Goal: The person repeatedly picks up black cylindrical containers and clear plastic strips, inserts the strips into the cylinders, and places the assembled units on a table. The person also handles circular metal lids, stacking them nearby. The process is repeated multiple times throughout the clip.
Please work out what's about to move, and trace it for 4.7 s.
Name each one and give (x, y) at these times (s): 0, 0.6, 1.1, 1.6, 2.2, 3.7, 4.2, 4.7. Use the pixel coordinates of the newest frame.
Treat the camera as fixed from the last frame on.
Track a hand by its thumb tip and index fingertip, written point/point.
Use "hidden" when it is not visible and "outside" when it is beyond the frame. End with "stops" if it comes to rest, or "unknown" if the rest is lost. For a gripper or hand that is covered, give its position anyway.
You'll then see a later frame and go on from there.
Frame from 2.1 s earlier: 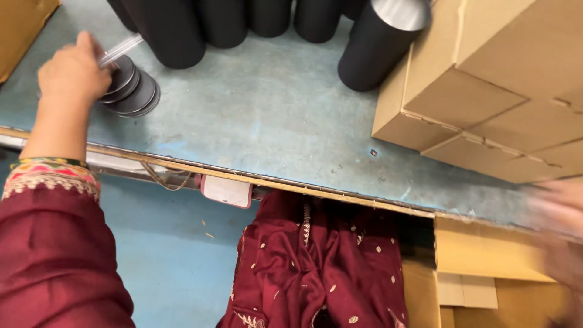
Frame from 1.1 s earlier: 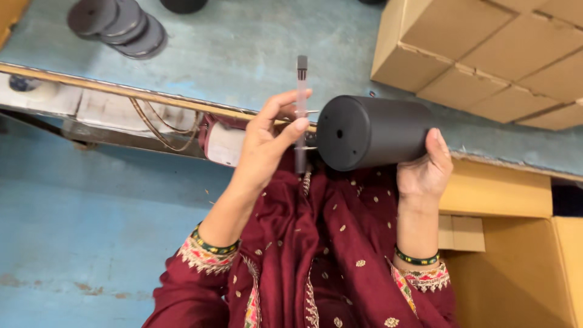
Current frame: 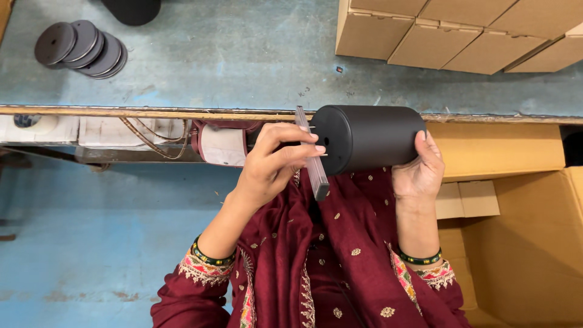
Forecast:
clear plastic strip tool with pins: (312, 153) (321, 133) (317, 149) (323, 157) (302, 126) (49, 53) (71, 23) (163, 182)
black cylindrical container: (369, 138) (367, 147) (371, 147) (379, 147) (373, 145) hidden hidden hidden
dark round metal lid: (329, 140) (316, 152) (325, 151) (331, 148) hidden (64, 46) (78, 38) (61, 32)
left hand: (308, 162)/(319, 149) (316, 153)/(300, 126) (315, 174)/(318, 142) (316, 165)/(323, 137) (303, 145)/(317, 144) (52, 79)/(31, 68) (82, 45)/(39, 26) (149, 168)/(160, 161)
right hand: (422, 133)/(415, 119) (419, 143)/(413, 132) (422, 143)/(416, 130) (425, 144)/(420, 132) (401, 173)/(412, 165) unknown

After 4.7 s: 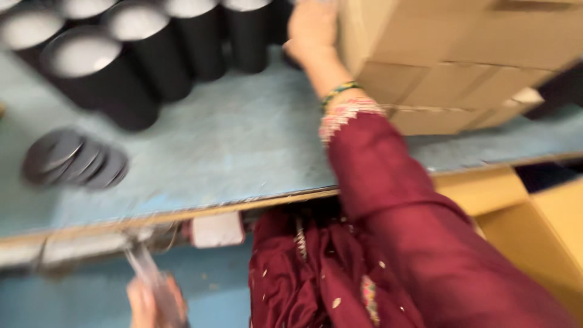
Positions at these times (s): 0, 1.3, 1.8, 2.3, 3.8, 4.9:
clear plastic strip tool with pins: (155, 282) (331, 201) (345, 230) (340, 205) (305, 213) (118, 264)
black cylindrical container: hidden (377, 207) (372, 210) (366, 213) (373, 206) (543, 131)
dark round metal lid: hidden (349, 216) (339, 220) (328, 227) hidden (177, 241)
left hand: (139, 270)/(149, 258) (333, 221)/(326, 200) (345, 240)/(345, 217) (338, 229)/(324, 206) (309, 221)/(314, 211) (156, 251)/(139, 243)

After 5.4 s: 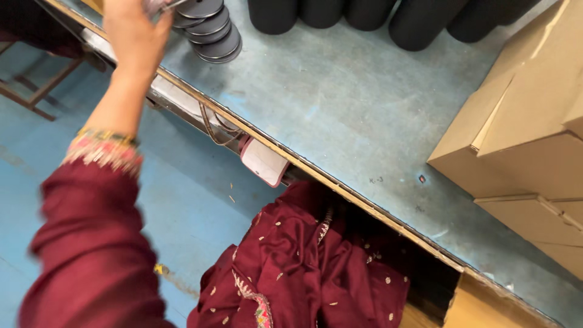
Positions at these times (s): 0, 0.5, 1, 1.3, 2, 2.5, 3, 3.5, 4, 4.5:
clear plastic strip tool with pins: (160, 5) (186, 19) (229, 211) (230, 172) (354, 192) (353, 240) (325, 220) (331, 221) (301, 253) (352, 252)
black cylindrical container: (424, 21) (424, 21) outside (425, 72) (390, 227) (383, 231) (384, 239) (391, 240) (385, 266) (432, 274)
left hand: (158, 27)/(150, 11) (191, 14)/(197, 13) (221, 191)/(237, 191) (227, 166)/(238, 151) (340, 209)/(353, 182) (344, 242)/(362, 227) (332, 205)/(337, 188) (331, 229)/(338, 206) (325, 222)/(341, 222) (335, 267)/(362, 235)

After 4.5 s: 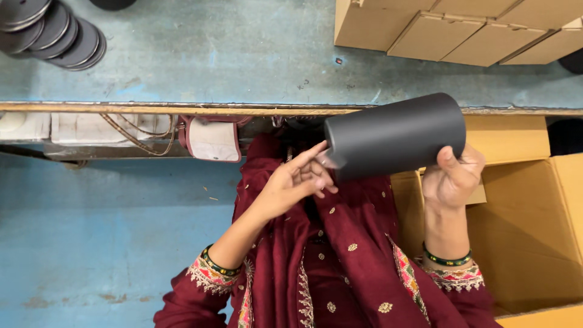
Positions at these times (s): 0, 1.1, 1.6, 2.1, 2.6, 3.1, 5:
clear plastic strip tool with pins: (326, 160) (338, 112) (320, 143) (317, 145) (339, 161) (322, 162) hidden
black cylindrical container: (394, 137) (381, 134) (376, 143) (390, 139) (385, 148) (375, 150) outside
left hand: (320, 179)/(327, 143) (327, 148)/(322, 124) (312, 150)/(326, 140) (316, 151)/(329, 135) (339, 170)/(338, 151) (323, 175)/(319, 160) unknown
right hand: (448, 151)/(434, 143) (435, 128)/(421, 119) (387, 179)/(406, 164) (434, 162)/(434, 146) (439, 146)/(426, 134) (420, 146)/(412, 135) outside

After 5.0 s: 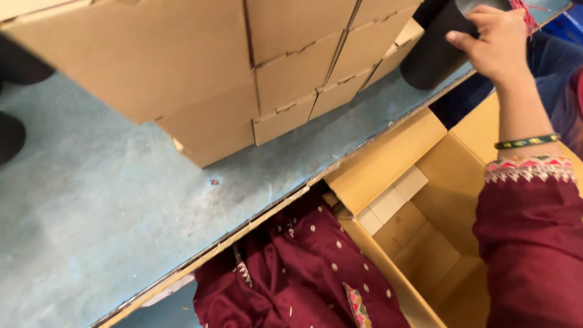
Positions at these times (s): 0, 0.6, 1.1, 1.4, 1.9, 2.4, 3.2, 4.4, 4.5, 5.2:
clear plastic strip tool with pins: hidden (36, 327) outside outside (220, 245) (243, 239) (293, 270) (277, 234) (277, 247) (297, 289)
black cylindrical container: (445, 44) (442, 52) (439, 58) (439, 58) (439, 58) (439, 58) hidden hidden hidden hidden
black cylindrical container: hidden outside outside (60, 301) (284, 296) (318, 196) (315, 208) (328, 201) (327, 200) (334, 267)
dark round metal lid: hidden hidden hidden hidden hidden (292, 216) (293, 230) (284, 239) (279, 244) hidden

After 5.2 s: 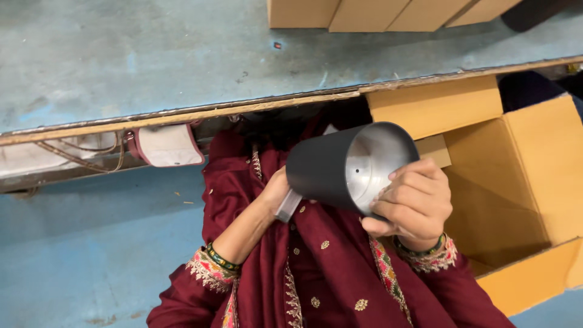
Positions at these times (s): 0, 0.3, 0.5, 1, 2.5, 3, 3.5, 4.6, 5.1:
clear plastic strip tool with pins: (290, 204) (275, 139) (284, 149) (292, 150) (40, 173) outside outside (287, 146) (307, 142)
black cylindrical container: (351, 169) (332, 148) (326, 160) (372, 141) hidden hidden hidden hidden hidden
black cylindrical container: hidden hidden hidden hidden outside outside outside (379, 128) (373, 129)
dark round metal lid: hidden hidden hidden (288, 151) (56, 137) outside outside hidden hidden
left hand: (300, 166)/(312, 166) (276, 146)/(283, 131) (278, 149)/(286, 137) (286, 148)/(297, 137) (36, 143)/(18, 137) outside outside (279, 117)/(278, 84) (324, 146)/(313, 95)
right hand: (350, 219)/(373, 202) (344, 192)/(360, 168) (354, 194)/(349, 190) (394, 180)/(408, 173) unknown

